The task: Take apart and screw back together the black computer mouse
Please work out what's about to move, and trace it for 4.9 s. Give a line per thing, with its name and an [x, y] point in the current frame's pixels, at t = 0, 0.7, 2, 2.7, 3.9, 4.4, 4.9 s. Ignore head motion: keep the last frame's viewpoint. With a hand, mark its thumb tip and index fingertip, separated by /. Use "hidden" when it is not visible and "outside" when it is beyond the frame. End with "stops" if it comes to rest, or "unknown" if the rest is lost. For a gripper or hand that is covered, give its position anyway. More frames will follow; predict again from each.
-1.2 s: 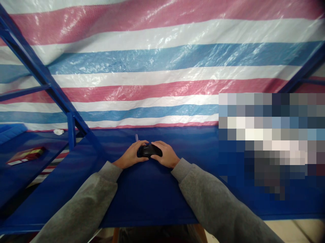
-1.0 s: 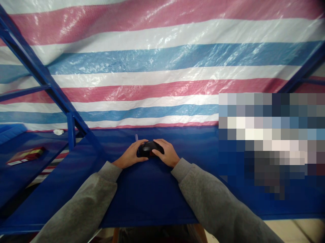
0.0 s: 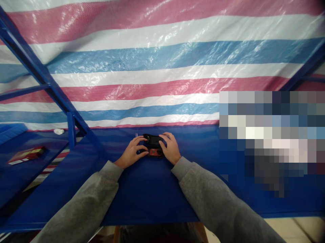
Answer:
orange and green circuit board: [154, 153] [153, 150] [149, 143] [148, 144] [149, 146] [149, 144] [151, 147]
left hand: [148, 153]/[148, 151] [147, 151]/[150, 144] [145, 147]/[147, 138] [143, 142]/[143, 148] [146, 145]/[148, 143] [149, 150]/[149, 140] [152, 156]/[151, 137]
right hand: [161, 141]/[158, 136] [155, 151]/[156, 150] [155, 146]/[153, 136] [152, 150]/[151, 139] [152, 151]/[149, 142] [154, 148]/[152, 141] [157, 149]/[156, 146]

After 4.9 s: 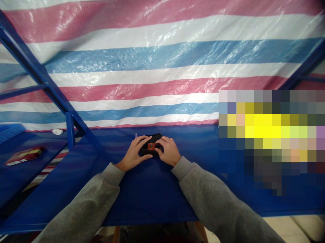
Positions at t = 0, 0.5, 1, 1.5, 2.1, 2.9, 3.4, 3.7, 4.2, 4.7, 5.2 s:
black mouse top shell: [153, 138] [153, 138] [151, 139] [150, 140] [151, 141] [150, 147] stops
left hand: [152, 156]/[151, 137] [151, 156]/[148, 155] [144, 145]/[146, 140] [143, 145]/[145, 144] [145, 144]/[147, 138] [149, 158]/[149, 138] [149, 158]/[150, 139] [149, 158]/[149, 139] [149, 158]/[149, 140] [149, 158]/[149, 140] [149, 158]/[149, 142]
right hand: [157, 149]/[156, 145] [158, 152]/[157, 148] [157, 151]/[157, 147] [156, 148]/[156, 147] [158, 141]/[159, 134] [153, 152]/[153, 138] [152, 156]/[152, 143] stops

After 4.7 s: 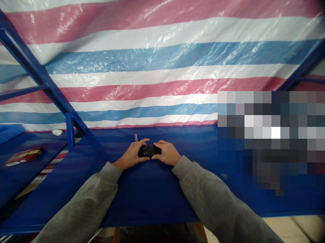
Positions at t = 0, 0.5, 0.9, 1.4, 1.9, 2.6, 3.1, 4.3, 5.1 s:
black mouse base: [150, 155] [150, 155] [150, 155] [150, 155] [150, 154] [149, 149] stops
black mouse top shell: [150, 149] [150, 149] [150, 149] [150, 149] [149, 148] [149, 145] [151, 143] [149, 151] [149, 152]
small purple and red screwdriver: [136, 138] [136, 138] [136, 138] [136, 138] [136, 138] [136, 138] [136, 138] [134, 141] [138, 144]
left hand: [149, 158]/[149, 140] [149, 159]/[149, 143] [149, 158]/[149, 145] [149, 157]/[150, 145] [148, 155]/[149, 143] [148, 151]/[147, 144] [143, 144]/[146, 140] [134, 133]/[133, 128] [139, 137]/[136, 133]
right hand: [152, 158]/[152, 146] [152, 158]/[153, 145] [152, 158]/[152, 144] [152, 157]/[151, 143] [154, 156]/[150, 143] [152, 151]/[153, 141] [154, 149]/[153, 137] [152, 154]/[151, 141] [152, 153]/[151, 141]

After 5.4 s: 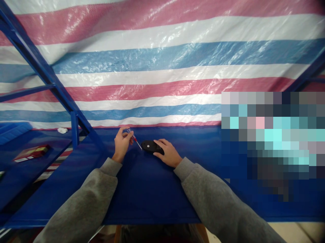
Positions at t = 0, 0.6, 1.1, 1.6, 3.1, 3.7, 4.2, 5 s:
small purple and red screwdriver: [135, 139] [145, 141] [143, 139] [142, 139] [142, 139] stops
left hand: [134, 131]/[130, 128] [143, 136]/[136, 130] stops
right hand: [155, 153]/[154, 141] [151, 153]/[152, 151] [153, 150]/[152, 151] [157, 146]/[152, 144] [156, 147]/[157, 150] [159, 144]/[160, 148] [159, 143]/[160, 148] [159, 145]/[157, 149]

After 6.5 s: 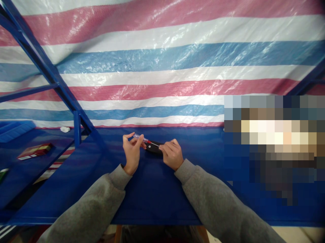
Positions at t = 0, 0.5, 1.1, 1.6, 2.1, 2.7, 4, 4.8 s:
small purple and red screwdriver: [147, 140] [147, 141] [147, 140] [147, 141] [142, 131] [143, 131] [143, 135] [142, 134]
left hand: [143, 136]/[134, 134] [144, 137]/[134, 134] [143, 136]/[134, 134] [144, 137]/[135, 135] [141, 128]/[132, 122] [147, 134]/[144, 126] [140, 126]/[146, 133] [141, 129]/[143, 130]
right hand: [161, 147]/[160, 151] [161, 147]/[160, 152] [161, 147]/[160, 151] [159, 147]/[157, 147] [157, 148]/[157, 138] [159, 153]/[156, 141] stops

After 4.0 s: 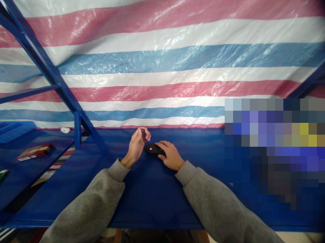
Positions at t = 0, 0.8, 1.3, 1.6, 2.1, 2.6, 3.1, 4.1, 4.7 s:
left hand: [141, 128]/[146, 134] [141, 130]/[144, 131] [141, 129]/[142, 130] [137, 128]/[143, 132] [140, 129]/[142, 131] [141, 129]/[142, 131] [142, 130]/[142, 131] [139, 129]/[140, 129] [137, 128]/[143, 132]

